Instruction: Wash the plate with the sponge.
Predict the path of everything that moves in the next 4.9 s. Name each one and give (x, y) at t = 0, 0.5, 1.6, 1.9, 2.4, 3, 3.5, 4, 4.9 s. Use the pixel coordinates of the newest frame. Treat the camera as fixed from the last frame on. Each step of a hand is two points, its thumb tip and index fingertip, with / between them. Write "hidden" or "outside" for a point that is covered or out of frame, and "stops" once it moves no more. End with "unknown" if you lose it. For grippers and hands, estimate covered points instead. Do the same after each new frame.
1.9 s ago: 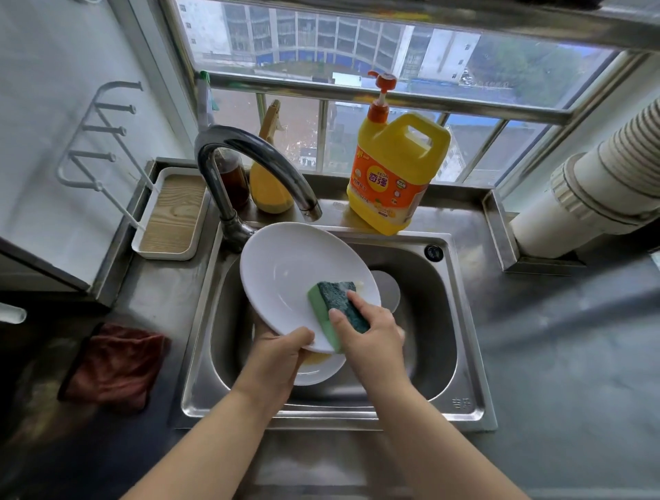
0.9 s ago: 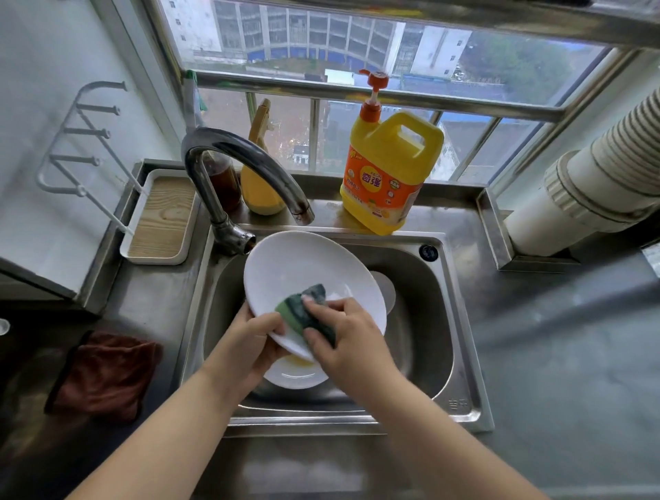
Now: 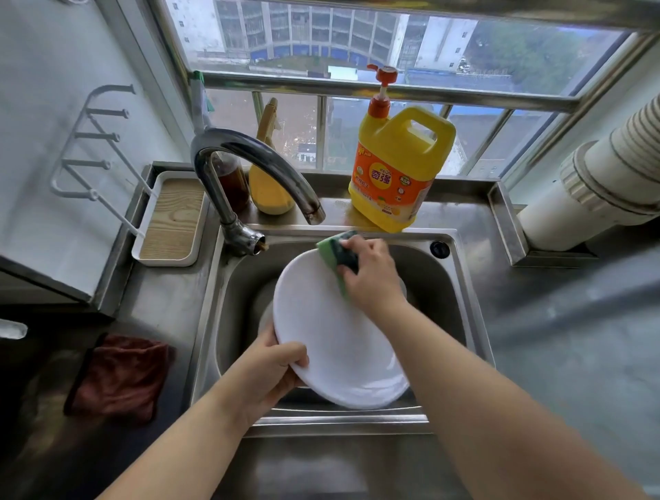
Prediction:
large white plate: (341, 328) (343, 325) (347, 323) (351, 328) (340, 316) (317, 294) (345, 310) (357, 332) (305, 278)
green scouring sponge: (339, 255) (385, 284) (360, 263) (291, 281) (376, 259) (339, 321) (369, 257) (302, 266) (405, 360)
left hand: (308, 365)/(315, 309) (301, 355)/(310, 303) (310, 361)/(316, 302) (312, 356)/(320, 301) (307, 358)/(306, 295) (289, 334)/(284, 283) (306, 344)/(312, 291) (318, 359)/(321, 303) (262, 302)/(271, 279)
right hand: (340, 264)/(343, 243) (389, 292)/(389, 267) (357, 267)/(364, 245) (291, 295)/(289, 266) (376, 266)/(381, 246) (340, 333)/(331, 304) (369, 266)/(371, 236) (307, 279)/(302, 253) (398, 371)/(388, 280)

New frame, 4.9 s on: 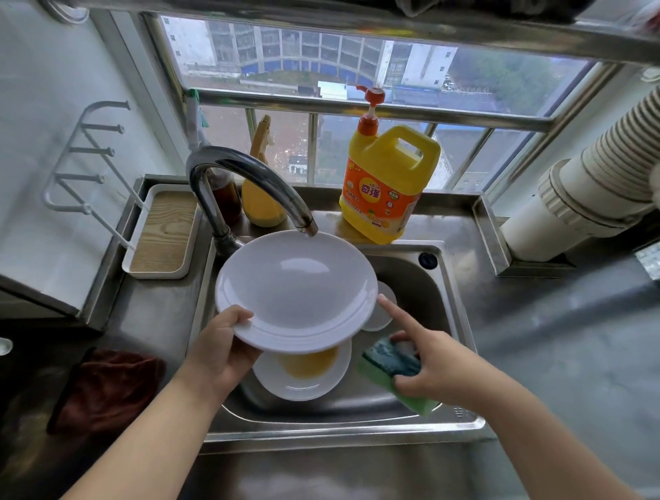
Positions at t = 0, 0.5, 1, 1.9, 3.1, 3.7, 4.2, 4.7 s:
large white plate: (297, 290) (321, 317) (332, 313) (335, 328) (332, 320) (332, 322) (338, 317) (337, 333)
green scouring sponge: (396, 369) (371, 372) (370, 361) (337, 268) (368, 263) (369, 263) (396, 271) (351, 254)
left hand: (255, 314)/(263, 292) (271, 314)/(246, 300) (333, 352)/(338, 346) (300, 289)/(313, 307) (294, 281)/(304, 305) (282, 280)/(299, 297) (285, 305)/(296, 312) (309, 274)/(325, 283)
right hand: (389, 381)/(378, 291) (366, 373)/(355, 321) (362, 363)/(355, 320) (339, 283)/(340, 243) (368, 265)/(381, 243) (366, 264)/(376, 243) (381, 283)/(397, 249) (346, 264)/(352, 227)

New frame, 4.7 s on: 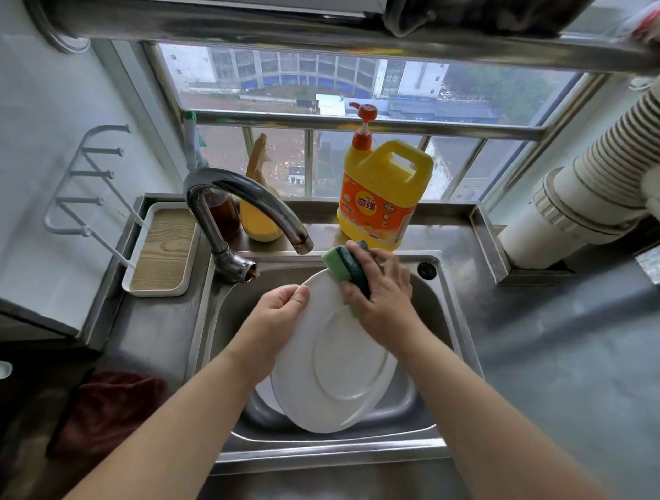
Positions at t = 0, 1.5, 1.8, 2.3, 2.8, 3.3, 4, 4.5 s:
large white plate: (335, 348) (320, 331) (318, 334) (320, 322) (339, 335) (328, 335) (329, 338) (325, 330)
green scouring sponge: (348, 268) (335, 271) (326, 272) (374, 288) (377, 274) (352, 272) (341, 268) (335, 275)
left hand: (306, 289)/(322, 298) (283, 287)/(299, 307) (285, 287)/(298, 309) (275, 285)/(294, 302) (291, 344)/(300, 317) (302, 286)/(318, 291) (298, 292)/(314, 314) (297, 289)/(307, 314)
right hand: (343, 278)/(348, 241) (333, 275)/(348, 243) (321, 277)/(339, 243) (369, 286)/(386, 272) (359, 290)/(372, 244) (341, 284)/(349, 236) (337, 271)/(353, 243) (332, 277)/(350, 248)

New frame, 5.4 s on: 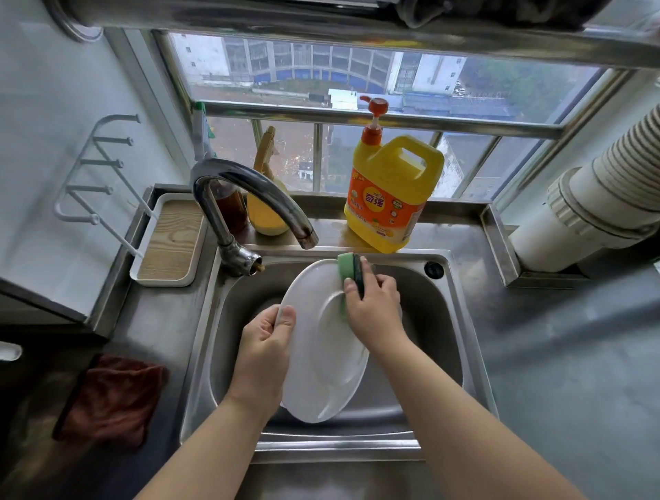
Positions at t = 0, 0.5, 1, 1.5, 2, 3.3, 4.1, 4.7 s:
large white plate: (324, 339) (317, 327) (325, 325) (334, 339) (335, 345) (316, 339) (329, 324) (334, 335)
green scouring sponge: (352, 274) (372, 293) (388, 280) (379, 275) (354, 272) (323, 281) (365, 260) (372, 273)
left hand: (291, 304)/(311, 317) (266, 295)/(291, 302) (275, 321)/(283, 310) (302, 275)/(317, 282) (300, 291)/(319, 311) (299, 292)/(311, 310) (287, 298)/(305, 304) (280, 311)/(299, 311)
right hand: (347, 277)/(362, 253) (367, 288)/(378, 271) (365, 289)/(388, 254) (364, 285)/(374, 240) (351, 276)/(363, 248) (312, 290)/(327, 253) (361, 261)/(376, 241) (356, 284)/(369, 242)

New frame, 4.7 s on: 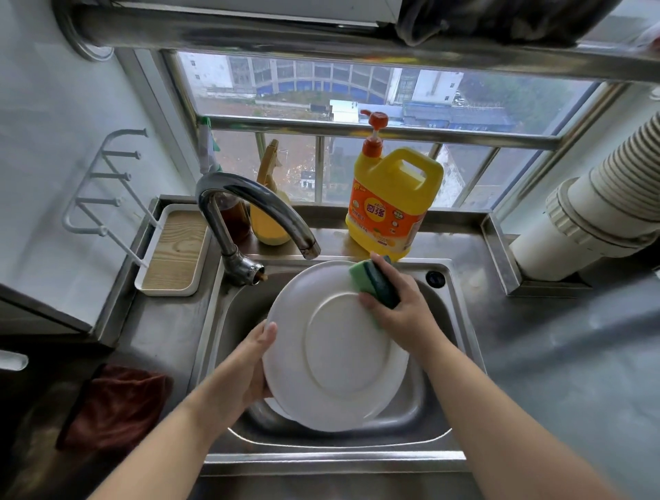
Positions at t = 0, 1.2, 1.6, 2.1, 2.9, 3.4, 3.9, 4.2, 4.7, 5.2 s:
large white plate: (336, 344) (313, 342) (308, 348) (306, 348) (309, 339) (328, 353) (322, 345) (316, 336) (294, 330) (293, 329)
green scouring sponge: (373, 282) (331, 279) (308, 288) (308, 285) (359, 298) (365, 284) (335, 283) (356, 283) (355, 311) (347, 320)
left hand: (282, 320)/(301, 320) (279, 304)/(301, 314) (278, 305)/(301, 311) (281, 302)/(303, 309) (260, 305)/(285, 304) (289, 299)/(306, 306) (291, 295)/(309, 309) (275, 300)/(300, 309) (239, 294)/(260, 289) (237, 301)/(254, 294)
right hand: (358, 293)/(371, 252) (322, 286)/(337, 252) (297, 298)/(312, 259) (300, 292)/(314, 254) (358, 295)/(370, 278) (355, 289)/(358, 252) (327, 290)/(339, 256) (354, 284)/(369, 258) (350, 317)/(362, 284) (344, 333)/(348, 297)

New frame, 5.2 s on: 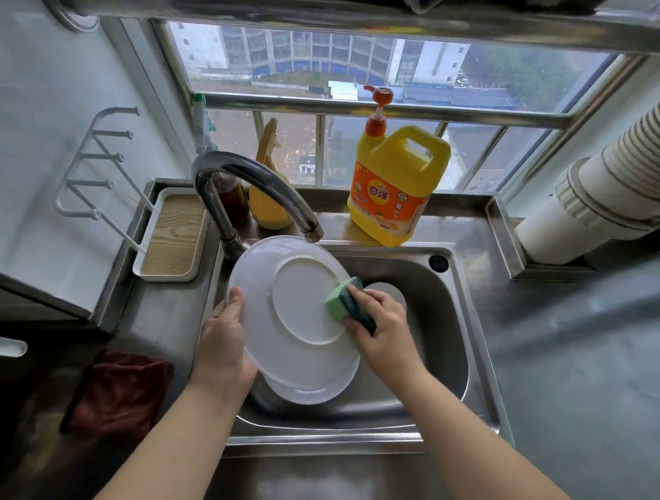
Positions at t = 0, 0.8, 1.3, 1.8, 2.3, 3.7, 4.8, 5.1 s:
large white plate: (295, 313) (309, 320) (307, 315) (309, 316) (317, 326) (306, 331) (332, 327) (302, 336)
green scouring sponge: (350, 304) (368, 285) (297, 333) (368, 271) (349, 258) (377, 307) (376, 392) (398, 339)
left hand: (237, 286)/(255, 279) (246, 291)/(268, 283) (255, 287)/(282, 287) (261, 281)/(284, 280) (286, 290)/(307, 299) (281, 298)/(286, 301) (287, 351)/(293, 343) (262, 355)/(263, 341)
right hand: (347, 318)/(350, 281) (362, 285)/(374, 259) (297, 358)/(288, 318) (360, 271)/(372, 251) (342, 255)/(355, 235) (371, 310)/(358, 258) (372, 390)/(368, 358) (390, 337)/(401, 327)

